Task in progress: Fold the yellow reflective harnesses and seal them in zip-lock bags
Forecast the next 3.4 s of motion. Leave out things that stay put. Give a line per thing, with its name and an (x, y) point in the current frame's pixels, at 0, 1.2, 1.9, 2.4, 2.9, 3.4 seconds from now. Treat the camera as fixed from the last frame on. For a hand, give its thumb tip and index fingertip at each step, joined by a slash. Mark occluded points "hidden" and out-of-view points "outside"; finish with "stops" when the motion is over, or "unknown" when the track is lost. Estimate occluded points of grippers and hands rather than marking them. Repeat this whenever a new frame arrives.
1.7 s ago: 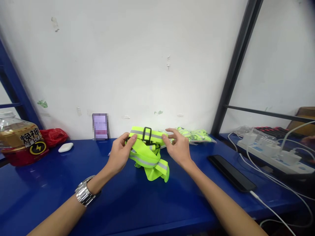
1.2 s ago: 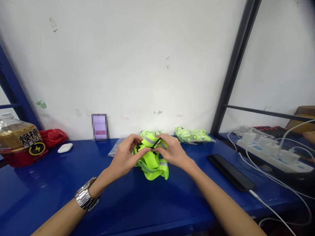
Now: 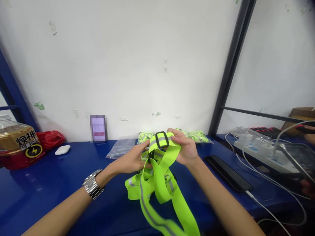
yellow reflective harness: (158, 172) (150, 170) stops
left hand: (155, 164)/(160, 141) (144, 156)/(147, 145) (146, 157)/(144, 155) (143, 156)/(146, 148) (144, 154)/(144, 154) (145, 154)/(142, 157)
right hand: (171, 137)/(174, 140) (146, 157)/(147, 142) (149, 161)/(147, 146) stops

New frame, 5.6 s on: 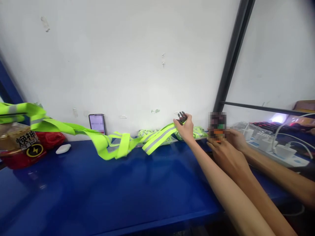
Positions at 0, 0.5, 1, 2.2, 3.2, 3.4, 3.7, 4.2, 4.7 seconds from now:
yellow reflective harness: (106, 142) (110, 137) (116, 143) (128, 164) stops
right hand: (175, 120)/(183, 115) (176, 113)/(183, 110) (153, 94)/(159, 85) (149, 162)/(144, 150) (147, 162)/(142, 146) (147, 161)/(143, 145) (148, 158)/(144, 144) (149, 160)/(142, 145) (141, 165)/(139, 135)

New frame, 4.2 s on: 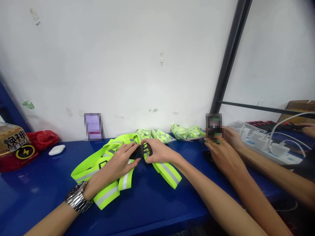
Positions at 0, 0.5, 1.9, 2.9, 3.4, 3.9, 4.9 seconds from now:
yellow reflective harness: (125, 164) (124, 164) (127, 162) (139, 147) (149, 100) (135, 139) (132, 140)
right hand: (147, 160)/(140, 145) (139, 165)/(137, 135) (144, 155)/(141, 146) (143, 99)/(153, 96) (163, 77)/(172, 74) (133, 160)/(131, 152) (138, 160)/(138, 161)

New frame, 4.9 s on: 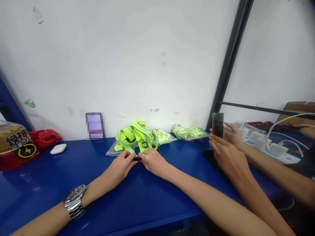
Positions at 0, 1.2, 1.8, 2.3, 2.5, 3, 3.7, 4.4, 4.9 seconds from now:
yellow reflective harness: (135, 139) (134, 142) (136, 145) (133, 141) (134, 140) (134, 143) (134, 143) (131, 144) (128, 143)
left hand: (136, 161)/(136, 160) (132, 155)/(130, 154) (135, 162)/(135, 149) (125, 153)/(130, 150) (125, 150)/(131, 144) (128, 160)/(137, 162) (137, 163)/(129, 169) (133, 145)/(132, 140) (132, 147)/(133, 153)
right hand: (140, 159)/(141, 160) (145, 156)/(144, 152) (147, 149)/(146, 153) (135, 169)/(136, 172) (136, 161)/(137, 161) (150, 139)/(150, 142) (150, 138)/(151, 145) (146, 145)/(145, 150) (149, 148)/(145, 149)

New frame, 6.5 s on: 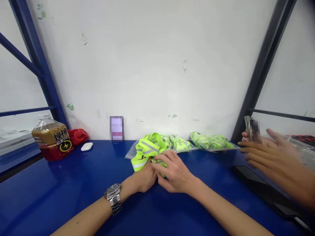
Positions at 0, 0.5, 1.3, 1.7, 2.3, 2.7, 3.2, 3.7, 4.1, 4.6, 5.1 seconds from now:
yellow reflective harness: (149, 151) (154, 151) (154, 151) (154, 153) (153, 154) (155, 159) (154, 158) (154, 159) (155, 156) (153, 155) (156, 162)
left hand: (158, 177)/(161, 178) (157, 169)/(157, 165) (154, 168)/(152, 172) (154, 162)/(152, 167) (156, 175)/(150, 172) (157, 169)/(148, 176) (153, 162)/(142, 171) (150, 165)/(149, 169) (155, 174)/(151, 169) (153, 166)/(148, 168) (156, 164)/(147, 169)
right hand: (159, 174)/(152, 169) (161, 178)/(155, 162) (160, 167)/(159, 168) (159, 165)/(159, 163) (158, 172)/(161, 167) (163, 164)/(164, 166) (164, 166)/(164, 168) (161, 172)/(165, 169) (161, 164)/(165, 166) (162, 165)/(160, 159) (161, 160)/(165, 165)

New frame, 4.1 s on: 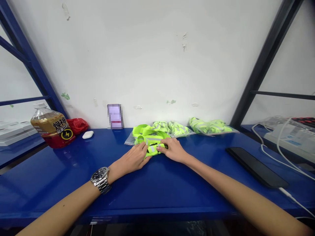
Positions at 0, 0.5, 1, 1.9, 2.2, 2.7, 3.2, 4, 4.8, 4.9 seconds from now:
yellow reflective harness: (151, 140) (150, 139) (153, 146) (150, 145) (150, 143) (154, 149) (155, 151) (154, 151) (155, 136) (157, 135)
left hand: (151, 157)/(148, 152) (150, 149)/(145, 151) (153, 148)/(144, 153) (150, 158)/(147, 150) (146, 154)/(149, 148) (152, 159)/(149, 157) (152, 152)/(156, 143) (156, 158)/(154, 148) (154, 135)/(156, 124) (156, 133)/(155, 122)
right hand: (157, 147)/(162, 149) (158, 148)/(157, 143) (158, 144)/(161, 149) (158, 161)/(159, 149) (161, 156)/(160, 150) (161, 158)/(165, 157) (156, 149)/(164, 143) (157, 157)/(160, 150) (160, 136)/(166, 142) (162, 133)/(166, 139)

